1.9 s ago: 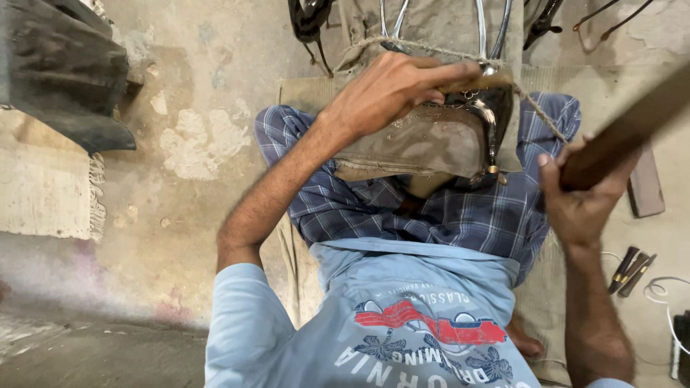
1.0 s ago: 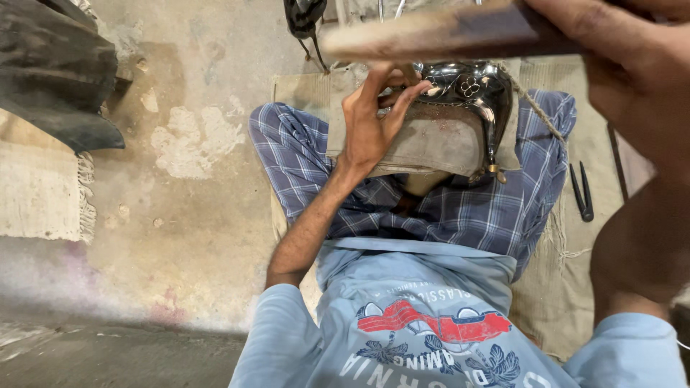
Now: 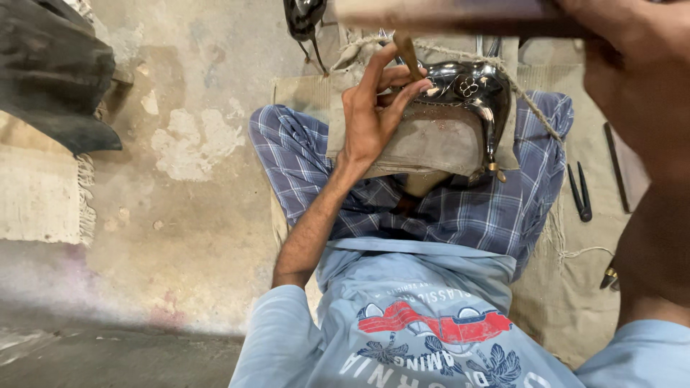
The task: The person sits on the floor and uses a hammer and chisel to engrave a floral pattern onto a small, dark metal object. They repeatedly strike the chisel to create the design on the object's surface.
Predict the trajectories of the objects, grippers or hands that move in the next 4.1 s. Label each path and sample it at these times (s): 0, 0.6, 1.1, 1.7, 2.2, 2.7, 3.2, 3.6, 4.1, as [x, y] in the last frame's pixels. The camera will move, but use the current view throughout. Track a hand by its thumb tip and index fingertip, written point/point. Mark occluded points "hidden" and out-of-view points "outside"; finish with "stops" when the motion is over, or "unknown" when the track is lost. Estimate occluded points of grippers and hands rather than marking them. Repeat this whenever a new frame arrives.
wooden mallet stick: [485, 15] [591, 38] [634, 90] [611, 58] [639, 175] [608, 49] [471, 67] [439, 82] [653, 54]
small engraving chisel: [409, 57] [445, 68] [466, 89] [462, 86] [477, 113] [391, 82] [408, 73] [423, 66] [443, 56]
left hand: [419, 85]/[401, 47] [427, 94]/[435, 57] [436, 103]/[461, 70] [436, 106]/[459, 72] [425, 103]/[474, 98] [405, 94]/[393, 71] [404, 105]/[393, 96] [405, 107]/[393, 100] [444, 82]/[443, 37]
right hand: [593, 30]/[568, 3] [622, 68]/[607, 37] [617, 100]/[653, 53] [616, 110]/[651, 69] [619, 103]/[620, 82] [626, 80]/[645, 53] [561, 69]/[547, 41] [526, 53]/[503, 26] [662, 48]/[663, 29]

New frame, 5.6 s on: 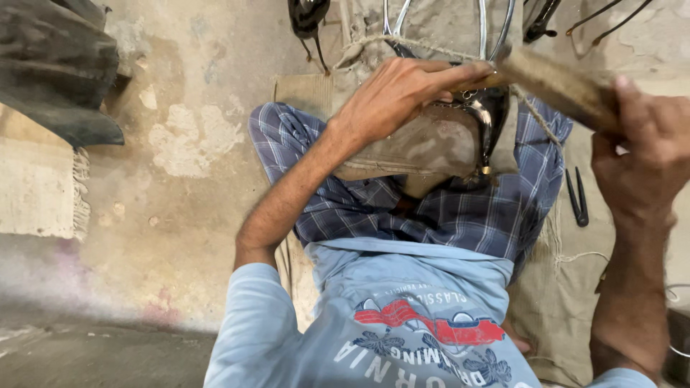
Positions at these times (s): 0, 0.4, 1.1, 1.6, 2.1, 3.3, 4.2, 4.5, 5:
wooden mallet stick: [571, 95] [665, 78] outside [491, 10] [520, 20] [547, 75] [605, 134] [667, 26] [583, 42]
small engraving chisel: [482, 81] [467, 73] [405, 61] [413, 66] [431, 64] [439, 88] [473, 112] [438, 58] [466, 66]
left hand: [437, 96]/[482, 64] [435, 102]/[458, 61] [418, 88]/[398, 49] [419, 86]/[405, 55] [428, 92]/[422, 54] [428, 107]/[438, 79] [425, 110]/[462, 98] [426, 89]/[431, 45] [442, 96]/[463, 48]
right hand: [627, 117]/[621, 83] [609, 118]/[641, 68] [649, 38]/[643, 9] [627, 5]/outside [633, 42]/[636, 18] [631, 84]/[615, 38] [641, 95]/[639, 59] [656, 85]/[663, 79] [638, 71]/[643, 24]

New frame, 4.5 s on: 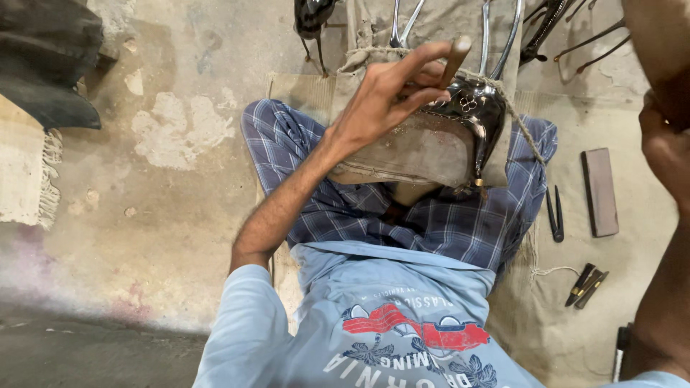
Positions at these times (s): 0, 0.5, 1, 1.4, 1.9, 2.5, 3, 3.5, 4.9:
wooden mallet stick: [660, 54] [596, 62] [579, 54] [679, 37] [566, 32] [525, 23] [549, 33] [583, 64] [586, 143]
small engraving chisel: [453, 65] [480, 75] [471, 70] [460, 64] [444, 70] [433, 67] [462, 73] [471, 80] [497, 119]
left hand: [437, 95]/[448, 51] [453, 103]/[480, 57] [449, 100]/[471, 52] [447, 101]/[452, 50] [441, 95]/[441, 57] [441, 91]/[432, 53] [449, 103]/[456, 57] [450, 107]/[466, 65] [457, 122]/[499, 106]
right hand: [646, 109]/[652, 103] [644, 95]/[657, 51] [637, 83]/[646, 71] [640, 68]/[648, 53] [634, 64]/[641, 48] [624, 67]/[628, 54] [619, 92]/[625, 77] [646, 102]/[651, 67] [619, 150]/[640, 123]

